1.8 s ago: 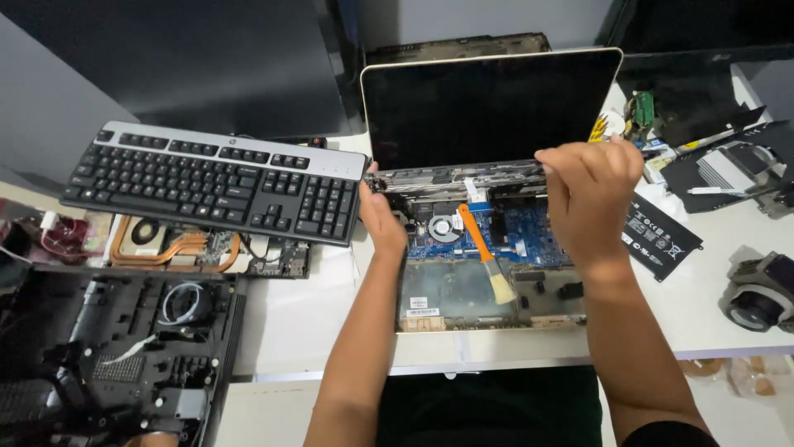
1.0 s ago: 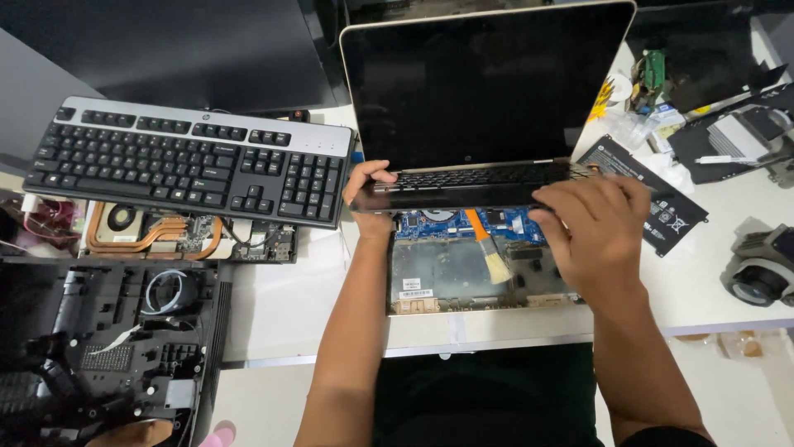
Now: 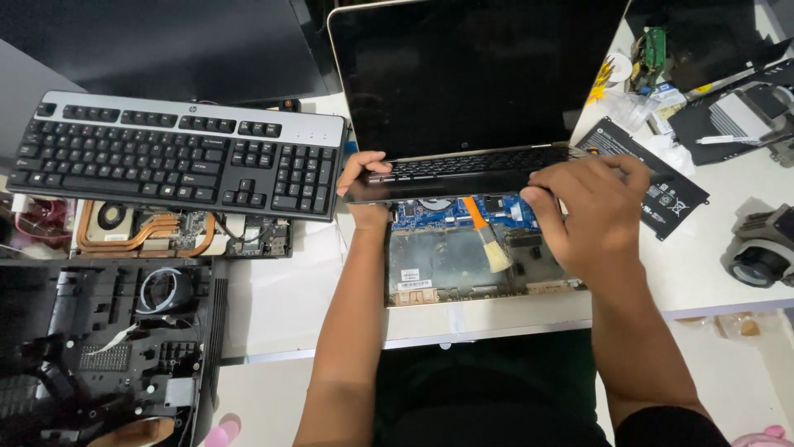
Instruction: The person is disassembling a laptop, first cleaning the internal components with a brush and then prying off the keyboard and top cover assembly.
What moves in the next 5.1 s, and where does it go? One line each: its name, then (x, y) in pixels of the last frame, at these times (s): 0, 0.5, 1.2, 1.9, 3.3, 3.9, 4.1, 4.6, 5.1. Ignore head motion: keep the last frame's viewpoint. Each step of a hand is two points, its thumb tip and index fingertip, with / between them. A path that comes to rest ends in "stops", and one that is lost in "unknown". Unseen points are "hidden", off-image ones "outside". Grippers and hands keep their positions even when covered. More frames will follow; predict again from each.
black laptop keyboard top cover: (481, 176) (472, 167) (470, 162) (469, 146) (496, 206) (504, 206) (501, 213) (502, 242) (507, 244)
left hand: (334, 196)/(381, 156) (339, 190)/(363, 148) (352, 181)/(367, 148) (315, 155)/(353, 147) (450, 182)/(454, 198) (456, 191)/(455, 202) (457, 204)/(465, 207) (465, 290)/(471, 278) (435, 327)/(431, 274)
right hand: (530, 185)/(534, 189) (528, 165)/(531, 172) (529, 154)/(533, 167) (531, 102)/(538, 130) (538, 168)/(554, 183) (541, 183)/(547, 187) (537, 191)/(546, 196) (535, 275)/(554, 269) (543, 284)/(558, 276)

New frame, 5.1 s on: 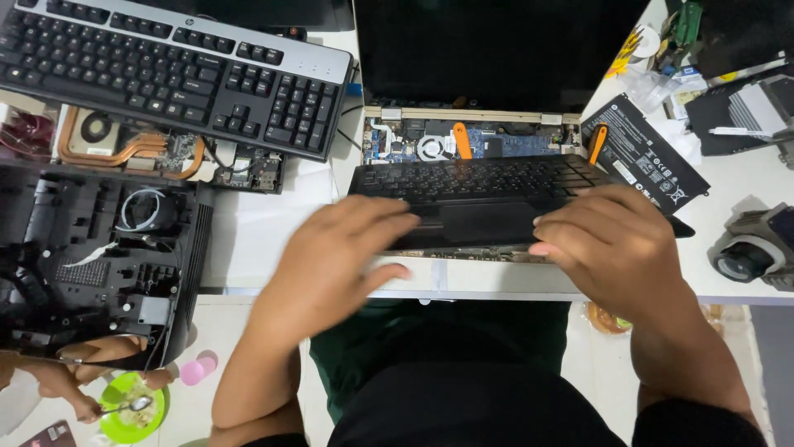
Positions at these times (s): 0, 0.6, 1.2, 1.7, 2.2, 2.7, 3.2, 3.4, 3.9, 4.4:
black laptop keyboard top cover: (496, 199) (490, 188) (524, 128) (499, 122) (492, 119) (502, 112) (490, 116) (499, 115) (505, 99) (530, 56)
left hand: (413, 272)/(416, 220) (369, 190)/(377, 182) (401, 127)/(403, 130) (372, 115)/(375, 118) (352, 103)/(358, 81) (348, 72)/(355, 64) (320, 83)/(328, 77) (349, 104)/(335, 59) (391, 140)/(385, 129) (402, 135)/(408, 90)
right hand: (526, 242)/(542, 237) (591, 194)/(594, 193) (638, 101)/(641, 97) (603, 104)/(599, 88) (567, 91)/(569, 76) (710, 102)/(685, 82) (708, 100)/(670, 101) (714, 93)/(682, 91) (596, 128)/(619, 106) (627, 115)/(619, 121)

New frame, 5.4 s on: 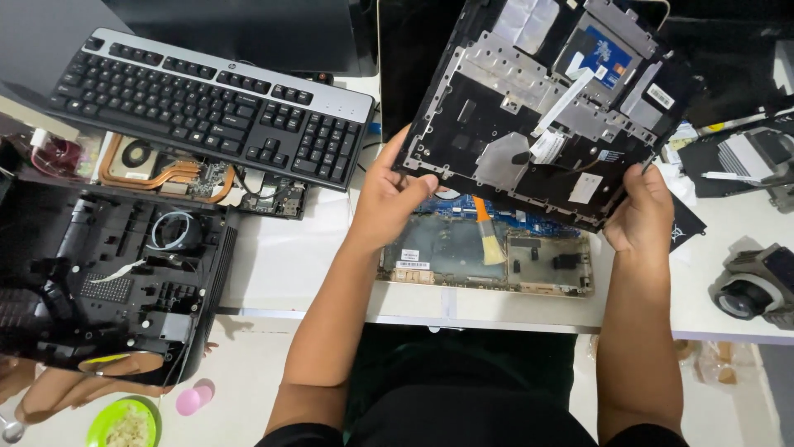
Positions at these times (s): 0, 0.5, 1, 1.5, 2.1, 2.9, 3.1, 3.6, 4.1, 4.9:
black laptop keyboard top cover: (546, 106) (570, 112) (494, 213) (436, 119) (453, 105) (484, 112) (480, 116) (491, 111) (511, 119) (513, 120)
orange-handled brush: (485, 223) (485, 223) (481, 222) (477, 220) (514, 229) (534, 192) (636, 139) (548, 157) (400, 212) (370, 211)
left hand: (436, 178)/(428, 123) (399, 152)/(377, 113) (356, 196)/(363, 174) (315, 160)/(316, 142) (337, 150)/(337, 138) (357, 159)/(363, 151) (363, 156)/(368, 149) (361, 154)/(367, 150) (351, 169)/(369, 164) (348, 178)/(369, 170)
right hand: (632, 165)/(628, 163) (678, 177)/(699, 157) (657, 205)/(615, 217) (462, 232)/(463, 206) (528, 241)/(519, 226) (539, 219)/(507, 189) (618, 123)/(624, 107) (532, 135)/(536, 132) (389, 211)/(379, 210) (360, 213)/(357, 209)

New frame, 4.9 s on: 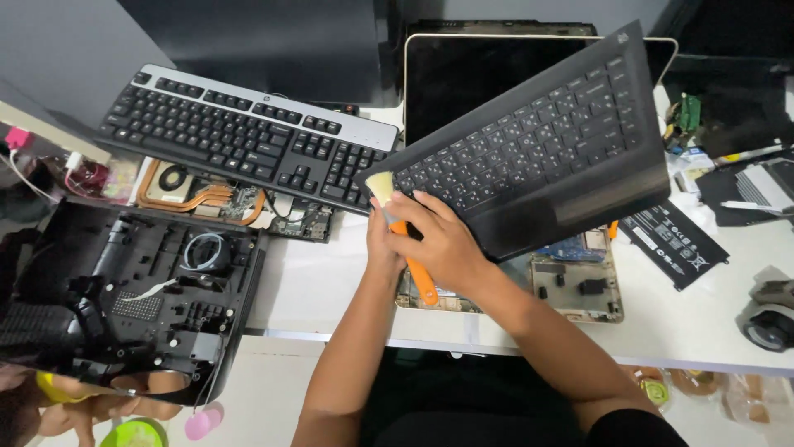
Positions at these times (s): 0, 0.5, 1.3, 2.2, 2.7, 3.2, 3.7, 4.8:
black laptop keyboard top cover: (533, 151) (469, 128) (395, 126) (369, 127) (333, 123) (334, 125) (333, 127) (340, 130)
orange-handled brush: (403, 238) (636, 189) (627, 218) (579, 199) (575, 202) (586, 202) (612, 139) (576, 163)
left hand: (372, 204)/(392, 197) (340, 221)/(365, 189) (326, 202)/(353, 174) (313, 201)/(332, 173) (282, 209)/(302, 175) (285, 209)/(304, 176) (288, 215)/(308, 169) (291, 204)/(306, 169)
right hand: (389, 239)/(386, 236) (625, 178)/(621, 172) (610, 203)/(618, 195) (564, 192)/(567, 188) (558, 196)/(559, 195) (567, 196)/(562, 194) (592, 145)/(595, 137) (564, 164)/(564, 159)

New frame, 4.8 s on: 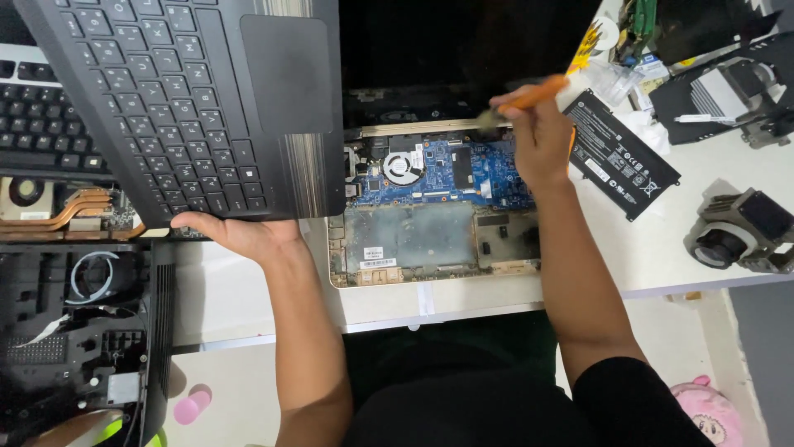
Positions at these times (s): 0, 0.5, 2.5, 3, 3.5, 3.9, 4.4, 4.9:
black laptop keyboard top cover: (217, 99) (217, 99) (225, 109) (248, 108) (420, 96) (433, 92) stops
orange-handled brush: (521, 102) (486, 127) hidden (566, 96) (579, 98) (589, 97) (608, 101) (601, 106)
left hand: (174, 213)/(188, 160) (175, 215)/(189, 168) (180, 225)/(194, 162) (190, 204)/(206, 136) (273, 110)/(292, 96) (320, 141)/(303, 112) (309, 136)/(299, 116) (308, 135)/(299, 114)
right hand: (507, 105)/(507, 98) (458, 124)/(476, 117) unknown

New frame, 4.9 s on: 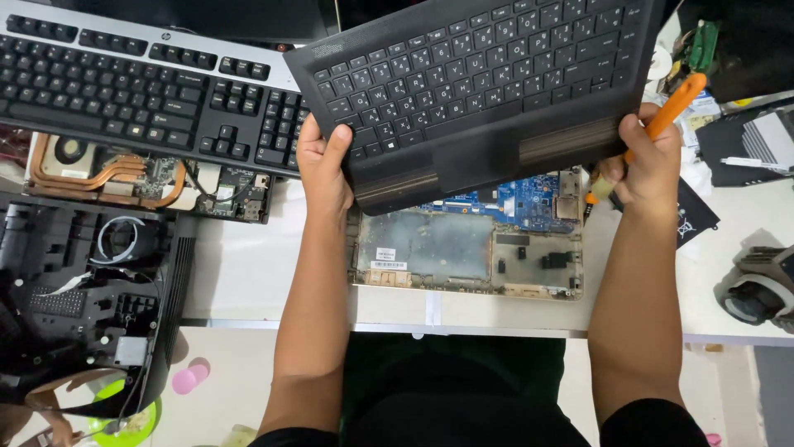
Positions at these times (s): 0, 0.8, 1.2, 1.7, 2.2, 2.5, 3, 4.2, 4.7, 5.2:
black laptop keyboard top cover: (478, 97) (491, 90) (479, 92) (493, 113) (513, 156) (522, 104) (506, 85) (491, 132) (490, 134) (486, 136)
orange-handled brush: (648, 134) (676, 134) (661, 131) (663, 127) (760, 144) (708, 142) (670, 120) (657, 130) (643, 135) (642, 122)
left hand: (345, 127)/(338, 105) (332, 134)/(340, 102) (326, 131)/(336, 98) (348, 130)/(354, 98) (345, 138)/(340, 111) (356, 137)/(357, 136) (355, 130)/(358, 134) (379, 136)/(380, 128) (381, 133)/(362, 109) (408, 142)/(370, 91)
right hand: (627, 115)/(628, 121) (652, 120)/(648, 90) (628, 125)/(624, 125) (633, 116)/(645, 95) (711, 159)/(686, 140) (679, 118)/(662, 165) (650, 100)/(642, 129) (619, 128)/(643, 145) (611, 133)/(617, 143) (611, 111)/(625, 138)

